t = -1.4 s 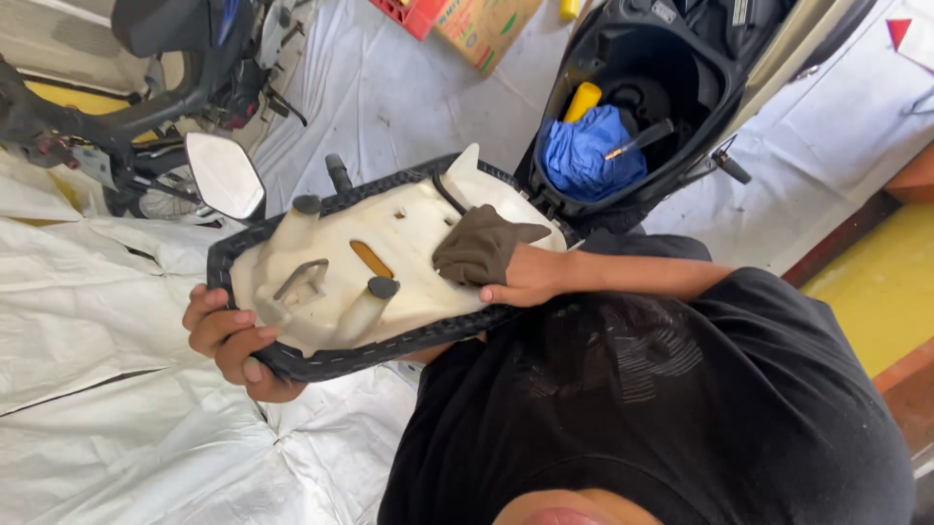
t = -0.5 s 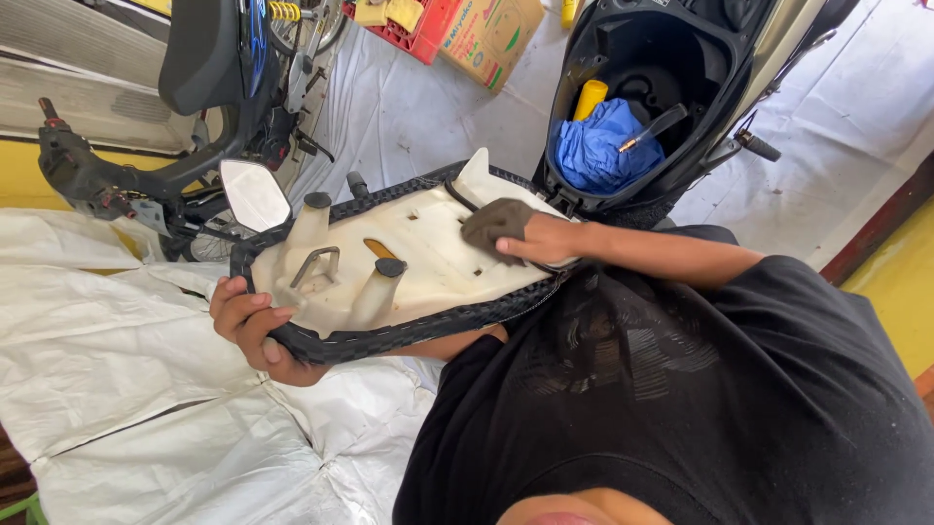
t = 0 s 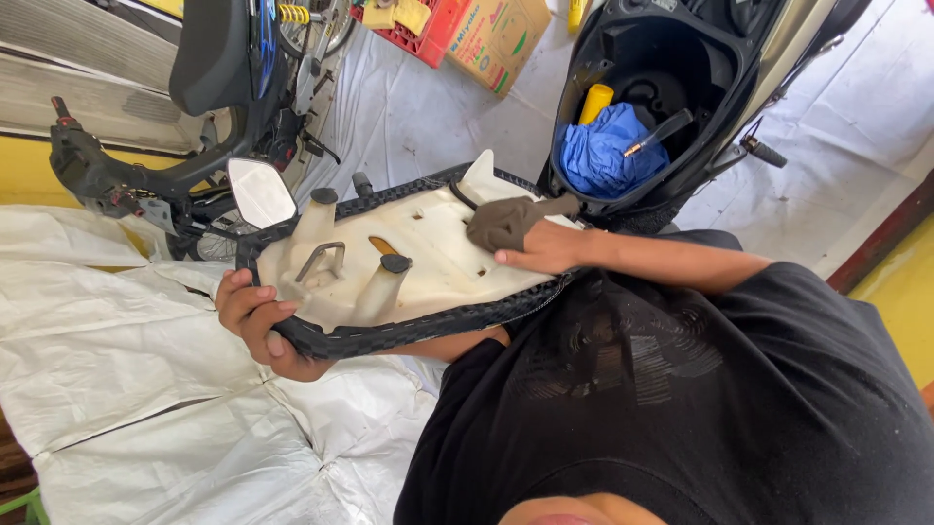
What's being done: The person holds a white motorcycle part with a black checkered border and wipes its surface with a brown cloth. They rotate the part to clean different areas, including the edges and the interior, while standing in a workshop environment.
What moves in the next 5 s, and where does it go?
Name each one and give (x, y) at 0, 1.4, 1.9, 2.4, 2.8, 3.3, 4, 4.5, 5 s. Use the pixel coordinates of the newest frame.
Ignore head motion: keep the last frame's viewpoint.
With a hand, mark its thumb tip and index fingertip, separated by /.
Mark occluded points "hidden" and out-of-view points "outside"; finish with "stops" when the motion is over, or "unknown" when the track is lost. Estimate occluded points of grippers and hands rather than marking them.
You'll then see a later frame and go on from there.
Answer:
white motorcycle seat with black checkered border: (404, 258) (388, 265) (391, 265) (391, 269) (390, 269) (389, 268) (379, 272) (361, 286) (381, 282)
brown cloth: (505, 223) (501, 230) (496, 238) (492, 252) (492, 250) (496, 239) (496, 249) (489, 270) (501, 258)
left hand: (267, 342)/(290, 303) (262, 349)/(286, 309) (263, 351)/(285, 309) (259, 354)/(284, 312) (257, 357)/(281, 317) (258, 356)/(283, 316) (256, 356)/(279, 315) (253, 373)/(255, 329) (273, 380)/(287, 341)
right hand: (496, 254)/(488, 240) (492, 261)/(475, 238) (489, 271)/(470, 245) (490, 289)/(463, 269) (488, 288)/(460, 268) (486, 271)/(470, 250) (485, 283)/(468, 263) (482, 300)/(462, 281) (501, 300)/(474, 276)

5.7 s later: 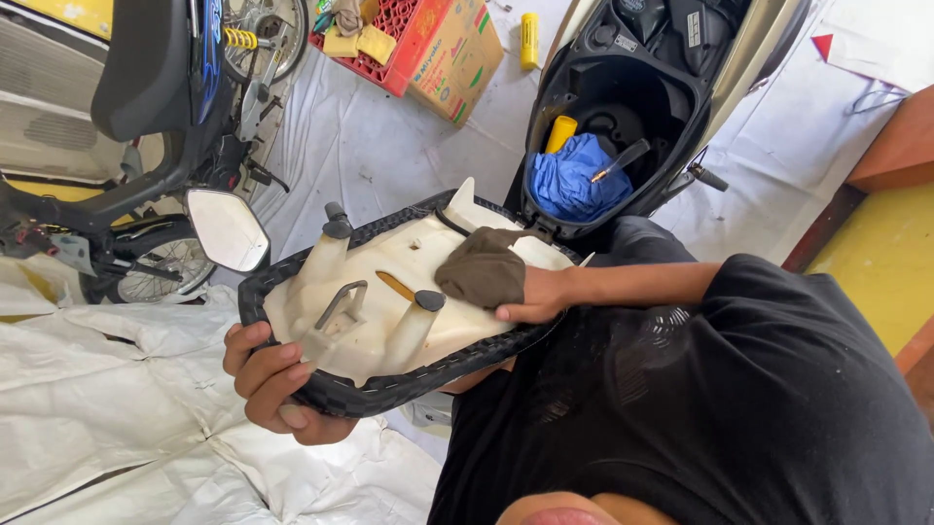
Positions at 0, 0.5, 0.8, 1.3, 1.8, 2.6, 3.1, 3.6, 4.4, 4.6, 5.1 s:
white motorcycle seat with black checkered border: (403, 295) (401, 298) (397, 296) (398, 298) (380, 304) (371, 312) (349, 327) (355, 325) stops
brown cloth: (483, 268) (490, 263) (485, 270) (494, 265) (474, 271) (467, 262) (585, 174) (448, 295) (454, 267) (475, 288) (452, 261)
left hand: (292, 410)/(302, 370) (295, 419)/(304, 375) (296, 418)/(300, 375) (294, 419)/(305, 374) (295, 426)/(302, 380) (297, 428)/(304, 382) (302, 428)/(313, 382) (313, 439)/(316, 400) (322, 430)/(326, 394) (323, 439)/(328, 398) (322, 431)/(327, 396)
right hand: (503, 317)/(466, 285) (512, 315)/(473, 285) (517, 326)/(468, 297) (503, 288)/(516, 300) (494, 299)/(458, 280) (471, 291)/(465, 277) (470, 305)/(438, 298) (463, 347)/(423, 310) (466, 306)/(429, 284) (479, 313)/(435, 288) (472, 296)/(431, 271)

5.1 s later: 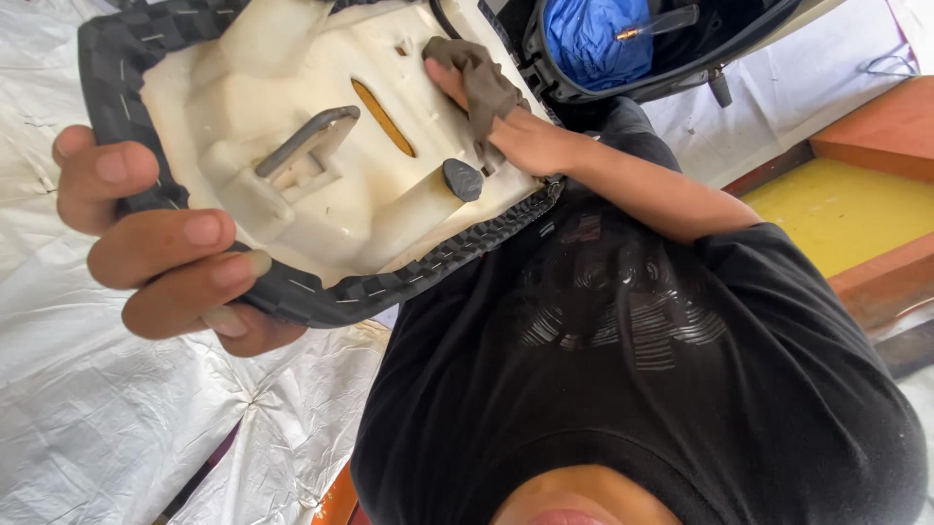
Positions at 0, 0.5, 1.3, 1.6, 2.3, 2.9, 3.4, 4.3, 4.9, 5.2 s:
white motorcycle seat with black checkered border: (327, 143) (323, 141) (336, 151) (358, 143) (434, 115) (447, 113) (441, 119) (446, 102) (444, 96) (440, 94)
brown cloth: (476, 82) (497, 105) (492, 55) (495, 59) (536, 98) (515, 96) (514, 113) (511, 67) (485, 85) (489, 86)
left hand: (235, 289)/(252, 239) (232, 295)/(249, 245) (240, 300)/(255, 246) (193, 321)/(217, 249) (176, 272)/(211, 219) (131, 300)/(150, 230) (114, 278)/(131, 218) (112, 254)/(131, 188) (109, 254)/(128, 190) (99, 246)/(122, 183)
right hand: (487, 146)/(437, 85) (506, 149)/(452, 110) (468, 100)/(447, 34) (469, 104)/(442, 41) (531, 152)/(494, 103) (500, 157)/(462, 105) (521, 165)/(455, 109) (512, 135)/(460, 93) (487, 146)/(473, 123) (507, 124)/(479, 122)

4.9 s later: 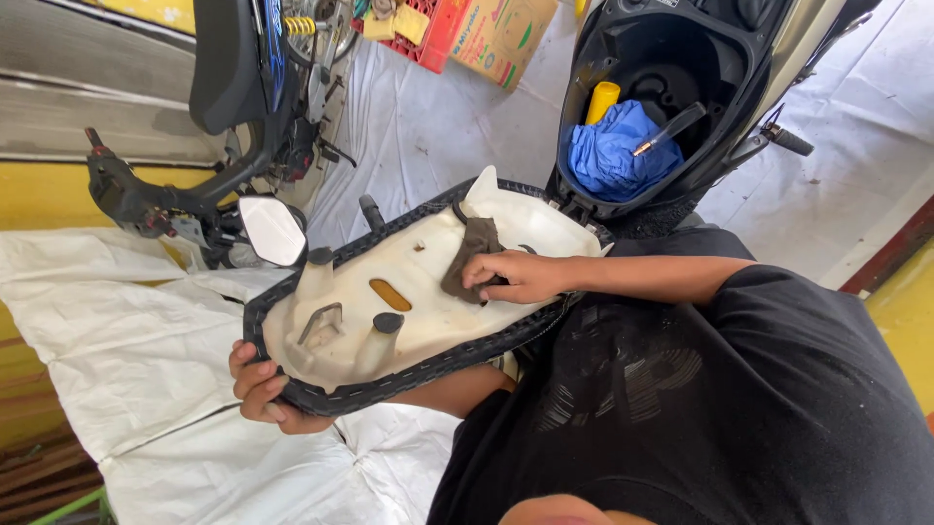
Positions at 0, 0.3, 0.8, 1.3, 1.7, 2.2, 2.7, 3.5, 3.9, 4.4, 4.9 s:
white motorcycle seat with black checkered border: (416, 292) (413, 292) (416, 290) (414, 291) (414, 291) (406, 288) (396, 300) stops
brown cloth: (473, 258) (477, 256) (477, 269) (465, 244) (467, 255) (471, 279) (472, 265) (479, 268) (476, 280) (475, 278) (475, 269)
right hand: (488, 292)/(472, 283) (499, 273)/(476, 280) (487, 284)/(461, 259) (479, 271)/(476, 263) (486, 283)/(470, 268) (503, 298)/(481, 288) (494, 312)/(463, 278) (478, 311)/(459, 277) (487, 327)/(454, 293) (486, 325)/(460, 296) (488, 310)/(465, 277)

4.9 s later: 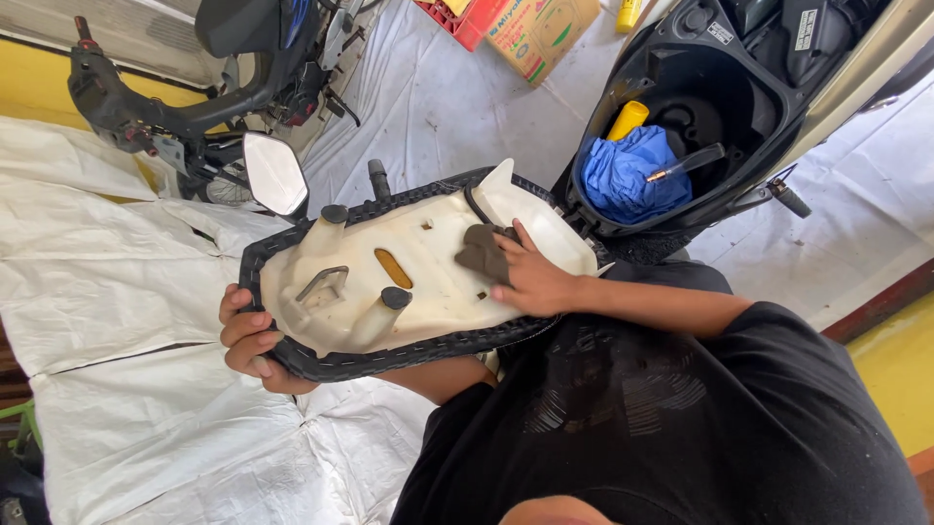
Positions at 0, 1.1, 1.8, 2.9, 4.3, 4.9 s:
white motorcycle seat with black checkered border: (413, 271) (405, 270) (390, 281) (353, 264) (340, 279) (307, 307)
brown cloth: (486, 254) (480, 255) (469, 261) (448, 232) (446, 241) (460, 252)
left hand: (259, 362)/(272, 336) (248, 369)/(263, 341) (269, 401)/(279, 361) (258, 385)/(276, 347) (253, 405)/(275, 367) (227, 404)/(249, 365)
right hand: (495, 297)/(473, 261) (484, 308)/(465, 264) (480, 319)/(453, 267) (455, 283)/(436, 250) (449, 283)/(439, 249) (463, 292)/(464, 264)

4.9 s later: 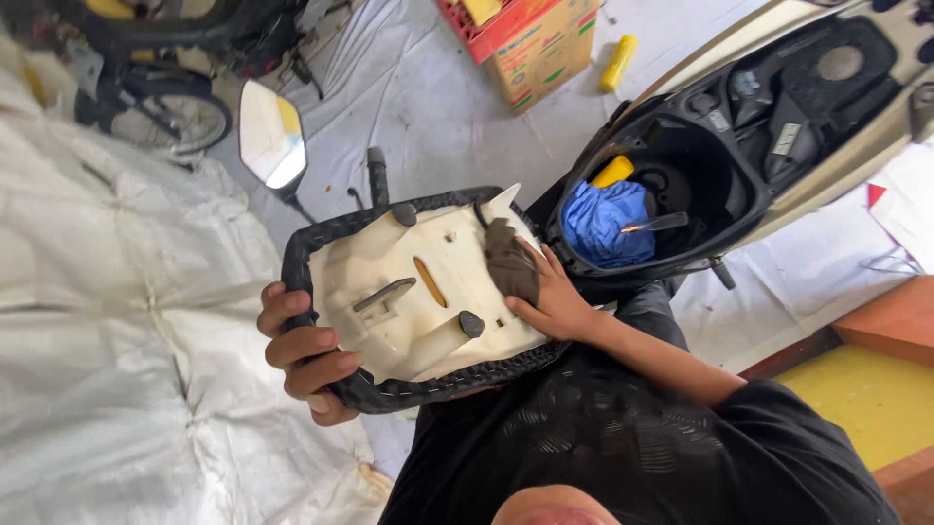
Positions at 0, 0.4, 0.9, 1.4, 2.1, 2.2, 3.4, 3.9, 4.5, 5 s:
white motorcycle seat with black checkered border: (425, 292) (437, 288) (439, 299) (451, 303) (449, 299) (450, 301) hidden (460, 284) (489, 300) (480, 289)
brown cloth: (511, 261) (506, 252) (490, 246) (508, 268) (506, 261) (501, 255) (518, 252) (517, 256) (515, 268) (503, 236)
left hand: (312, 399)/(351, 352) (312, 397)/(353, 345) (324, 403)/(362, 350) (332, 405)/(367, 352) stops
right hand: (510, 303)/(510, 274) (503, 295)/(493, 268) (485, 279)/(489, 251) (506, 299)/(510, 273) (522, 298)/(497, 272) (516, 289)/(491, 262) (534, 305)/(503, 273) (546, 331)/(500, 287) (539, 339)/(538, 309) (527, 305)/(530, 283)

